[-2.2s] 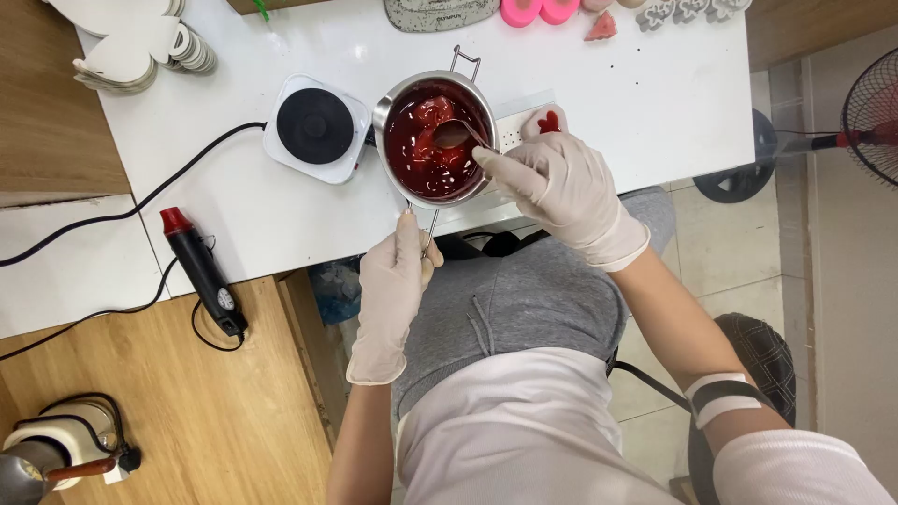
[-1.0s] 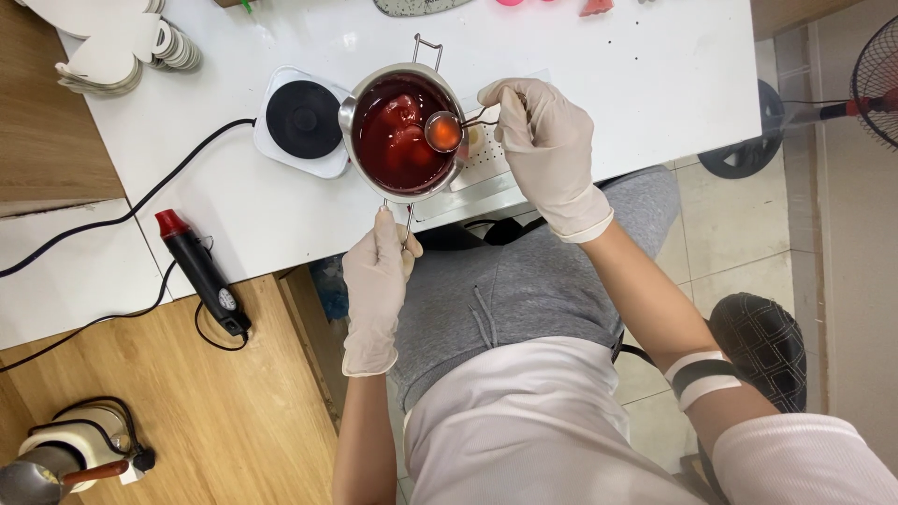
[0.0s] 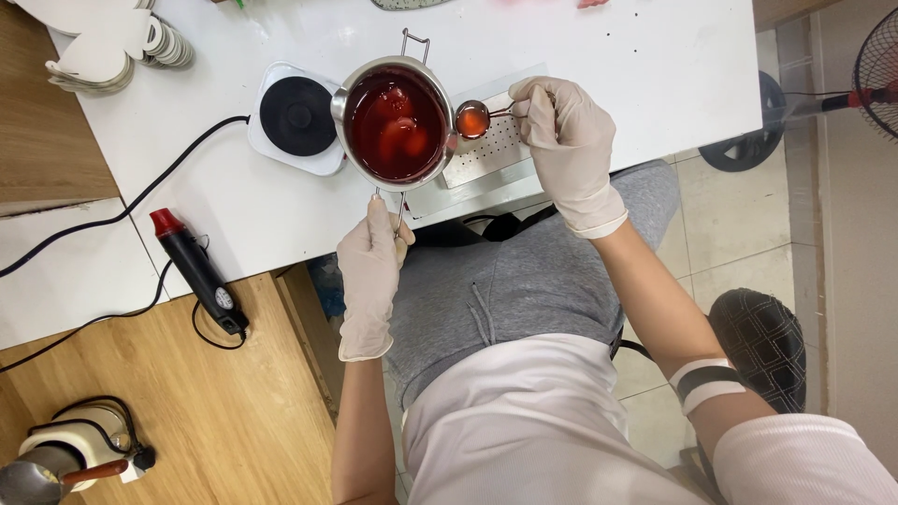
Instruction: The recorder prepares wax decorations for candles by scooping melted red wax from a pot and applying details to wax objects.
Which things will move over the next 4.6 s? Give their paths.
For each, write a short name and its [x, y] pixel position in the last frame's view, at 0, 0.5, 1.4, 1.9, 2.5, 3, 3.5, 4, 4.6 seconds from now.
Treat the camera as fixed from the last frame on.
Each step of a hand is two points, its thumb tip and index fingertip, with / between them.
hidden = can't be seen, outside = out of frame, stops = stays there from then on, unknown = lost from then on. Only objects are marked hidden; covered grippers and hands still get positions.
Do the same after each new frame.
small metal scoop with wire handle: [483, 118] [484, 112] [482, 111] [424, 134] [432, 135] [462, 121] [481, 119] stops
right hand: [532, 92]/[521, 93] [526, 100]/[526, 104] [526, 108]/[524, 110] [456, 125]/[449, 116] [472, 105]/[466, 104] [514, 86]/[502, 94] [533, 91]/[521, 96] [524, 97]/[523, 103] [526, 128]/[506, 122]

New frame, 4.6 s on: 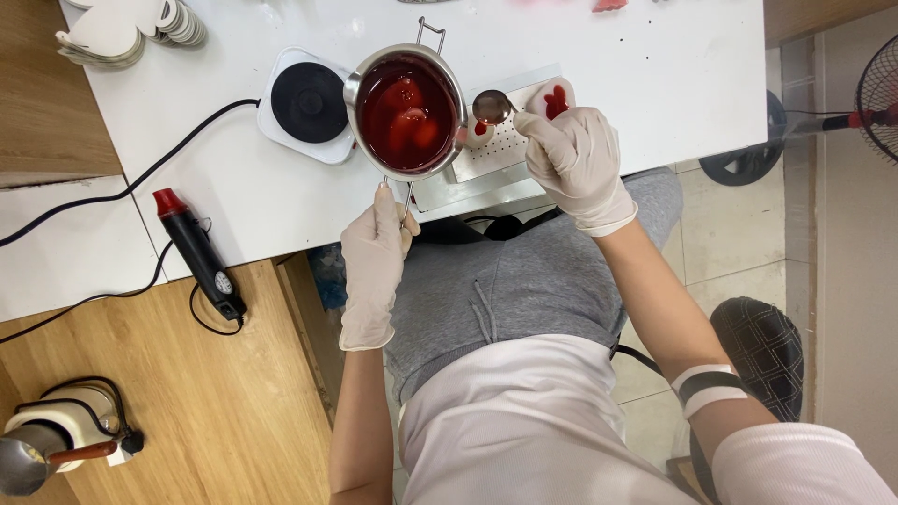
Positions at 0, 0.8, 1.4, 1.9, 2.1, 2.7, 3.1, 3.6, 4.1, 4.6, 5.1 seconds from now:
small metal scoop with wire handle: [500, 108] [439, 127] [452, 128] [487, 117] [492, 117] [496, 109] [497, 111] [477, 99] [438, 128] [460, 113] [492, 110]
right hand: [543, 125]/[524, 118] [471, 120]/[466, 109] [496, 98]/[490, 100] [535, 89]/[523, 94] [538, 92]/[529, 96] [537, 100]/[538, 101] [532, 129]/[521, 122] [536, 83]/[524, 83] [472, 102]/[466, 99] [514, 79]/[500, 85] [546, 86]/[533, 90]

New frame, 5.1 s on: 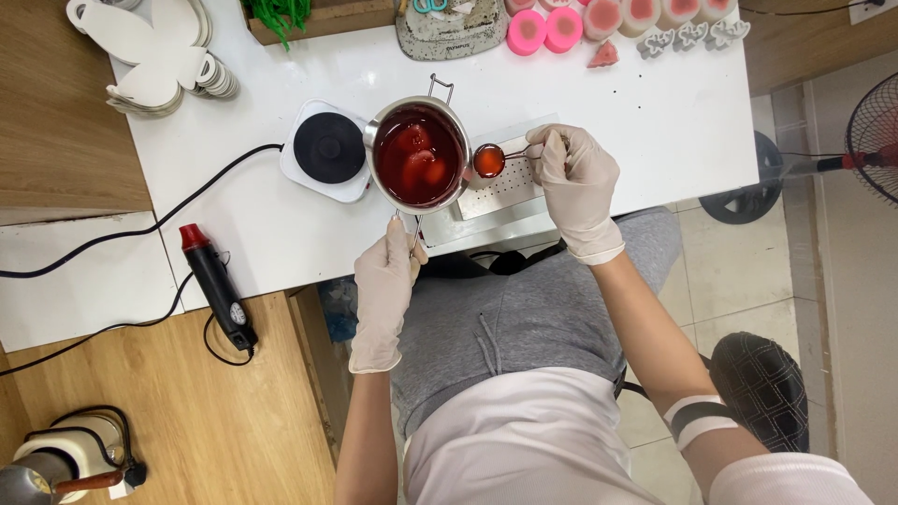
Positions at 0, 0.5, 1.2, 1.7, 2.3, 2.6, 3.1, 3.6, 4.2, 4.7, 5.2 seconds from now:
small metal scoop with wire handle: [498, 159] [501, 152] [502, 151] [455, 159] [449, 171] [466, 164] [495, 158] [499, 153] [499, 155] [463, 156] [446, 175]
right hand: [547, 138]/[535, 141] [539, 146]/[542, 149] [544, 147]/[544, 145] [489, 146]/[486, 147] [487, 140]/[480, 145] [514, 133]/[506, 134] [544, 132]/[531, 137] [534, 141]/[538, 145] [531, 163]/[522, 161] [506, 139]/[500, 138] [485, 149]/[477, 148]

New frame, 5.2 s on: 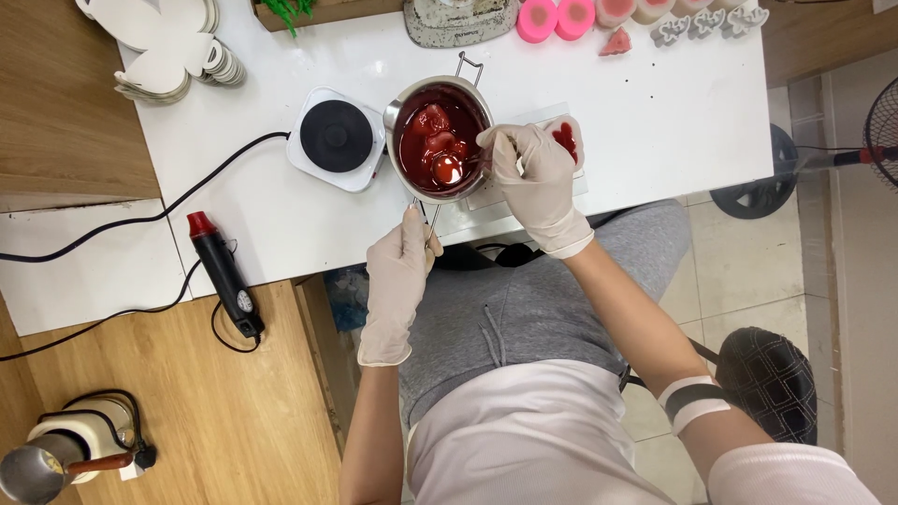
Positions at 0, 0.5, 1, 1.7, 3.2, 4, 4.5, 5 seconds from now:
steel melting pot of red wax: [441, 139] [436, 143] [431, 144] [429, 145] [345, 140] [354, 143] [313, 178] [313, 178]
small metal scoop with wire handle: [455, 167] [486, 151] [506, 151] [512, 142] [300, 163] stops
left hand: [412, 209]/[436, 256] [410, 210]/[433, 254] [405, 210]/[428, 256] [404, 211]/[428, 257] [329, 206]/[367, 241] [357, 201]/[396, 218] [302, 257]/[278, 244] [392, 291]/[372, 279]
right hand: [495, 140]/[487, 139] [538, 120]/[525, 126] [559, 129]/[548, 132] [554, 137]/[556, 135] [530, 66]/[504, 50] [703, 110]/[679, 104] outside [508, 9]/outside

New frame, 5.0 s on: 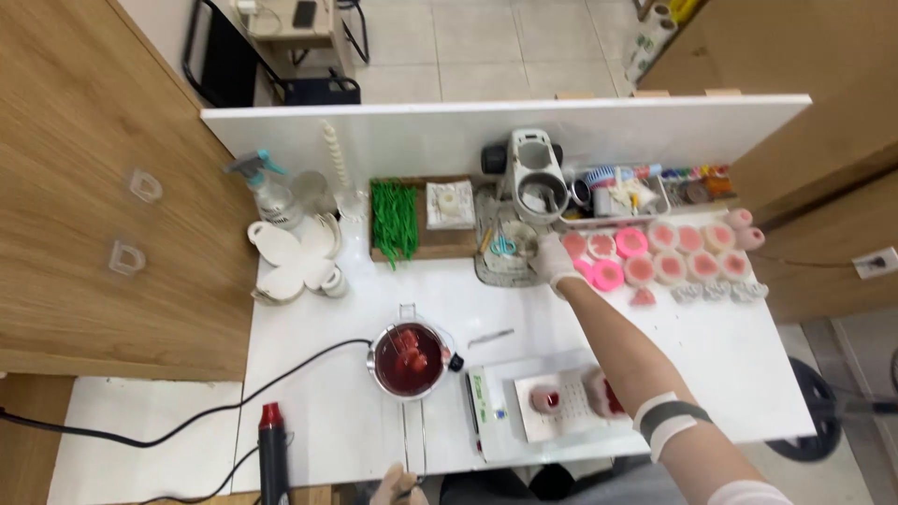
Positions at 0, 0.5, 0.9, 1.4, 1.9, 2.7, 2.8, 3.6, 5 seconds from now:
small round silicone mold: [544, 400] [544, 400] [544, 400] [514, 400] [511, 393] [520, 391] [520, 391] [530, 396] [531, 408]
thin wooden toothpick: hidden hidden hidden [539, 365] [525, 361] [529, 361] [529, 361] [532, 364] [517, 472]
right hand: [528, 253]/[529, 243] [526, 262]/[531, 257] [581, 316]/[573, 307] [517, 429]/[533, 371] [511, 414]/[527, 372] [518, 406]/[532, 374] [518, 408]/[534, 375] [521, 416]/[532, 381] [533, 476]/[536, 469]

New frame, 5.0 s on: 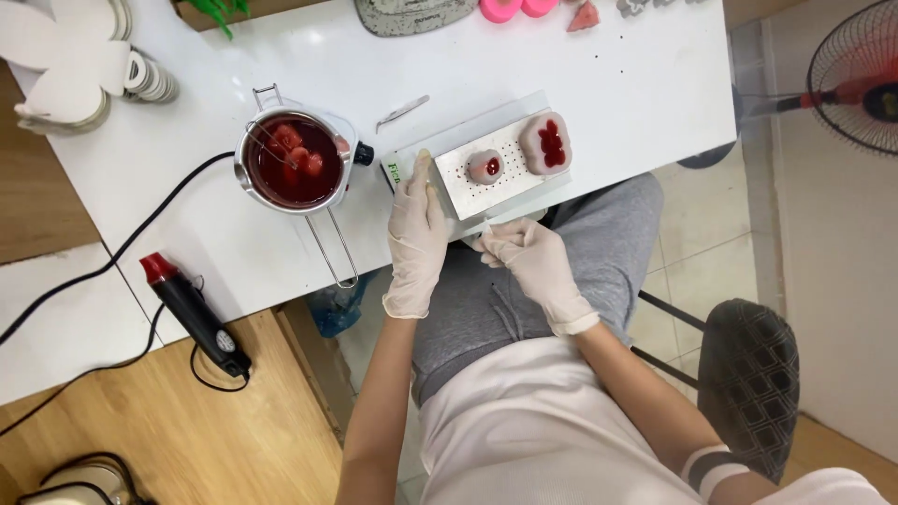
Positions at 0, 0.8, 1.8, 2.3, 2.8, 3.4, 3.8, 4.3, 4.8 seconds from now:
thin wooden toothpick: [474, 236] [475, 179] [480, 170] [479, 168] [298, 153] [276, 148] [289, 151] [445, 224] [510, 174]
left hand: [430, 193]/[422, 152] [436, 194]/[429, 147] [455, 212]/[439, 168] [443, 204]/[435, 170] [293, 188]/[288, 146] [262, 157]/[254, 133] [265, 169]/[264, 155] [361, 187]/[340, 135] [469, 193]/[458, 114]
right hand: [492, 236]/[493, 228] [463, 194]/[475, 201] [449, 183]/[458, 186] [441, 185]/[451, 183] [316, 166]/[323, 160] [290, 156]/[299, 144] [303, 160]/[310, 147] [450, 230]/[450, 218] [521, 188]/[520, 174]

